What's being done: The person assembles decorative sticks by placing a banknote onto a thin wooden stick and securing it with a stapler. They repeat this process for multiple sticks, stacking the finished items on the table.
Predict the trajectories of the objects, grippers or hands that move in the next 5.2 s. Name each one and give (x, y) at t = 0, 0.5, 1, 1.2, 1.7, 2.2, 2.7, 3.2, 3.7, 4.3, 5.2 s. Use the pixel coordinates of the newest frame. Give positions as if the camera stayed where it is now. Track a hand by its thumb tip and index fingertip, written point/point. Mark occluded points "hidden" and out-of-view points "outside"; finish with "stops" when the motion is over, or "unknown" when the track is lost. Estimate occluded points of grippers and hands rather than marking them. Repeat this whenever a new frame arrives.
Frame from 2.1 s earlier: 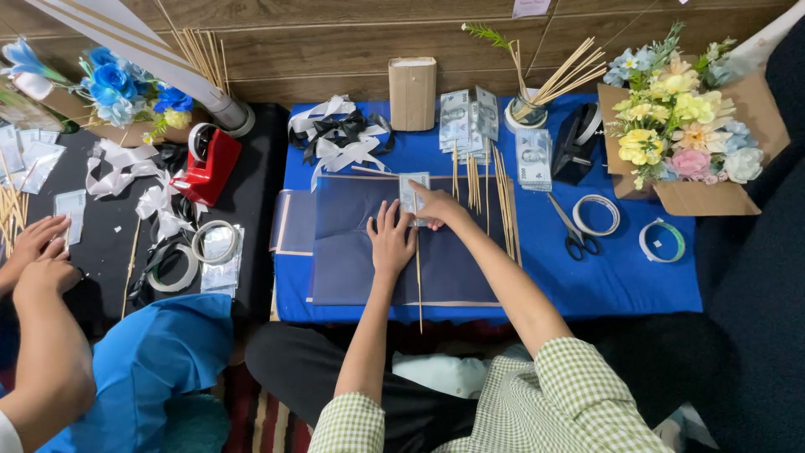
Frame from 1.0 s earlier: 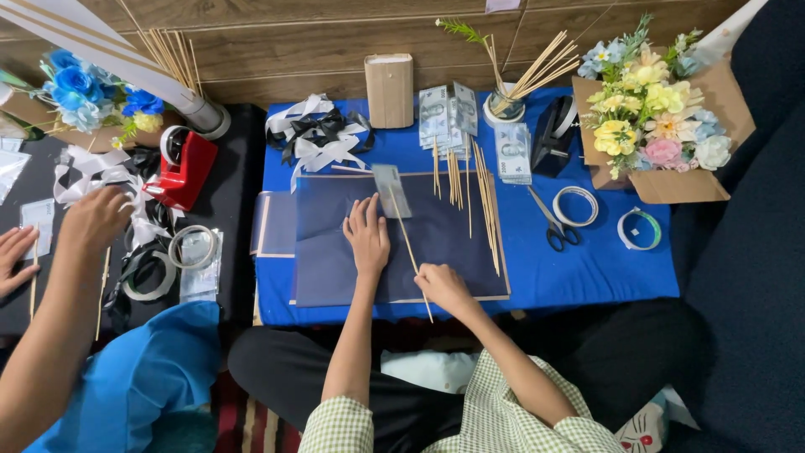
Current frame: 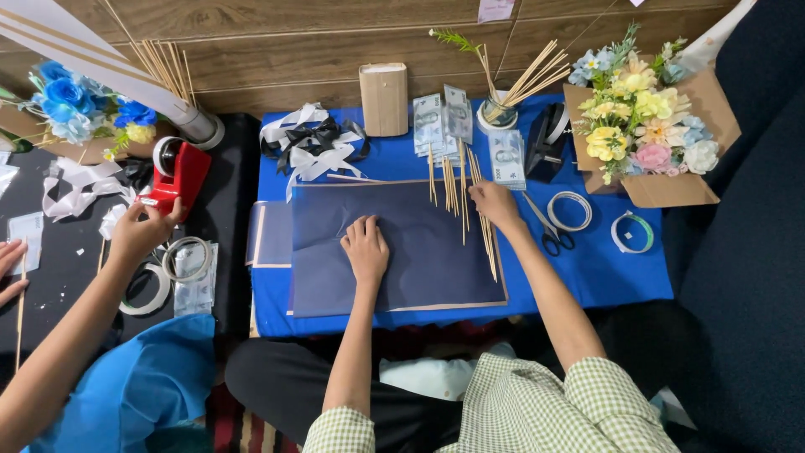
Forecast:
pale blue banknote: (507, 159) (507, 159) (508, 162) (507, 162) (507, 164) (428, 227) (395, 231) stops
left hand: (376, 229)/(377, 220) (377, 229)/(377, 224) (379, 229)/(377, 223) (379, 229)/(377, 223) (378, 238)/(377, 225) (374, 238)/(377, 217) (392, 252)/(393, 229) (394, 247)/(389, 225) stops
right hand: (472, 190)/(472, 197) (514, 192)/(515, 182) (515, 181)/(517, 184) (516, 182)/(517, 179) (533, 165)/(532, 165) (434, 198)/(429, 194) (456, 210)/(450, 203) (486, 217)/(490, 218) stops

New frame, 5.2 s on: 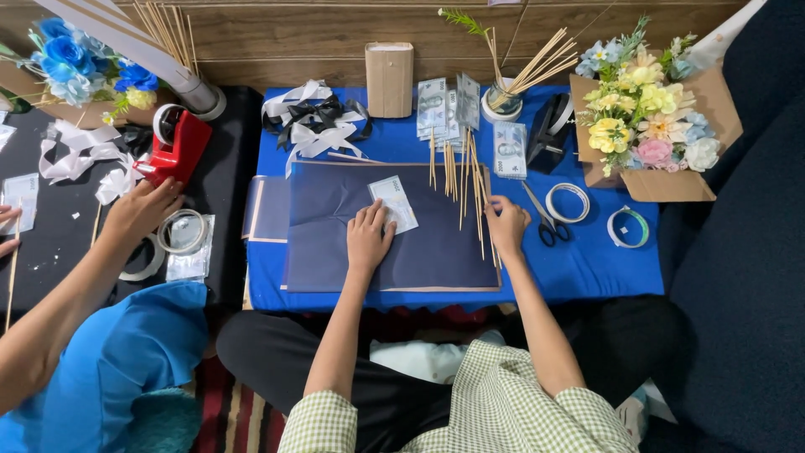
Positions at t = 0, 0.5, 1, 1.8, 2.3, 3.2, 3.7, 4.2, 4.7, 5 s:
thin wooden stick: hidden hidden (492, 217) (490, 200) (488, 207) (439, 227) (420, 240) (422, 249) (415, 258) (413, 258)
right hand: (488, 205)/(488, 202) (490, 204)/(490, 200) (492, 204)/(491, 203) (490, 204)/(491, 199) (490, 208)/(491, 202) (440, 234)/(440, 221) (419, 242)/(416, 236) (411, 224)/(406, 215) (407, 232)/(401, 218) (406, 233)/(398, 216)

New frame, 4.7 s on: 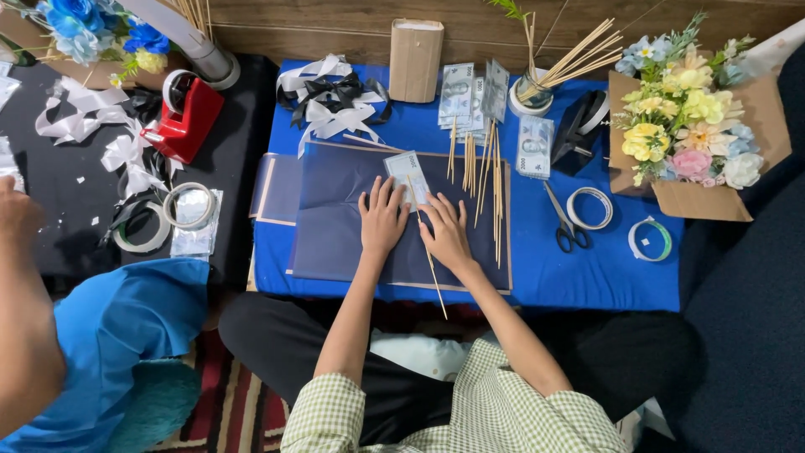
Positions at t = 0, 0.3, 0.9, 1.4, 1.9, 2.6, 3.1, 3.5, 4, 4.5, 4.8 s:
left hand: (407, 204)/(404, 187) (408, 205)/(403, 187) (403, 205)/(403, 186) (409, 206)/(413, 190) (421, 212)/(414, 192) stops
right hand: (421, 222)/(417, 208) (420, 223)/(413, 205) (420, 223)/(413, 205) (420, 222)/(414, 206) (458, 203)/(451, 192) (593, 147)/(593, 143) (585, 138)/(587, 143) (577, 156)/(577, 162) (546, 174)/(545, 174) (426, 181)/(411, 162) (417, 179)/(402, 151)

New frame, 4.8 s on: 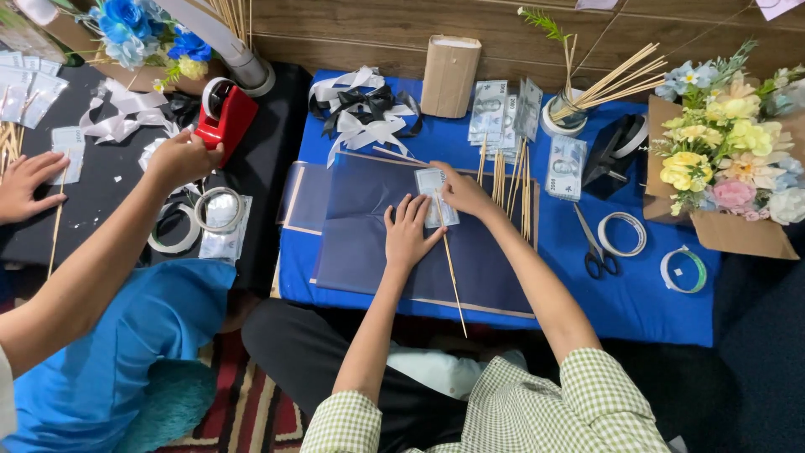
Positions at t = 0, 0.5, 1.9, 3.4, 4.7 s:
right hand: (444, 194)/(430, 165) (432, 192)/(422, 160) (604, 193)/(619, 180) (608, 176)/(604, 183) (446, 214)/(433, 182)

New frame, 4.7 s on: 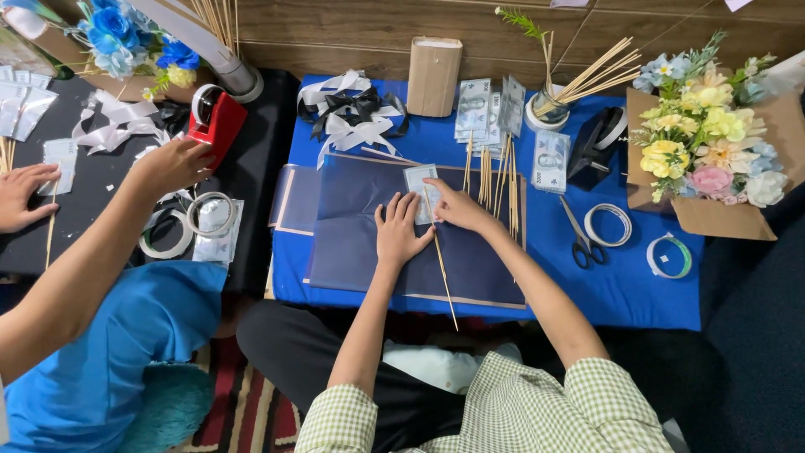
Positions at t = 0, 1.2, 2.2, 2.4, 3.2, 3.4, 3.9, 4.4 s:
pale blue banknote: (425, 194) (423, 193) (426, 194) (424, 193) (428, 191) (445, 168) (517, 101) (515, 105)
thin wooden stick: (440, 258) (439, 258) (440, 258) (441, 257) (443, 253) (460, 233) (502, 172) (501, 176)
left hand: (436, 229)/(419, 197) (435, 228)/(419, 197) (434, 227)/(419, 197) (433, 225)/(419, 198) (404, 207)/(399, 182) (405, 207)/(399, 184) (409, 206)/(403, 183) (407, 215)/(408, 202)
right hand: (437, 213)/(422, 181) (427, 215)/(416, 176) (433, 217)/(424, 182) (432, 216)/(426, 178) (449, 286)/(461, 293) (469, 269)/(473, 275) (503, 188)/(499, 190) (523, 214)/(523, 215)

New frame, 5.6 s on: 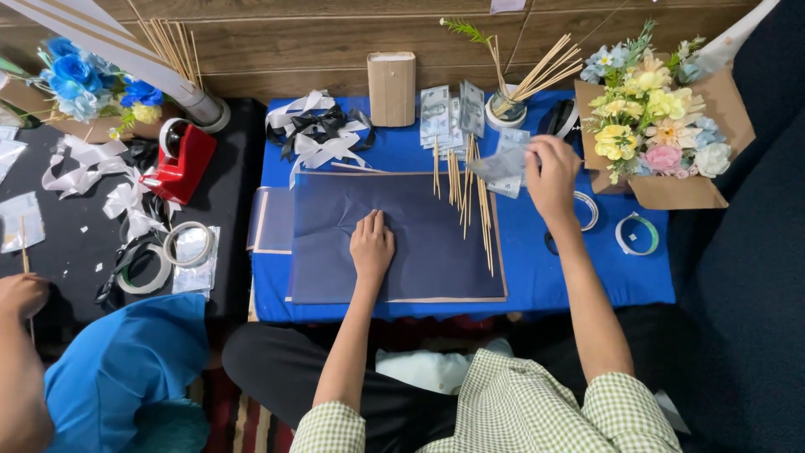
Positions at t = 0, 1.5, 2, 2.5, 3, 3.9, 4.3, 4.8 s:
pale blue banknote: (501, 164) (406, 219) (399, 202) (398, 199) stops
thin wooden stick: hidden (492, 209) (427, 256) (422, 253) (419, 258) stops
left hand: (383, 229)/(380, 212) (402, 236)/(402, 219) (395, 218)/(393, 203) (395, 218)/(393, 203) (394, 217)/(393, 202) (402, 219)/(402, 206) (410, 222)/(403, 206) (412, 221)/(396, 201)
right hand: (528, 148)/(527, 153) (492, 210)/(498, 213) (424, 251)/(431, 252) (417, 228)/(412, 215) (410, 236)/(403, 221) (409, 238)/(405, 225) (441, 214)/(437, 204) (563, 179)/(579, 165)

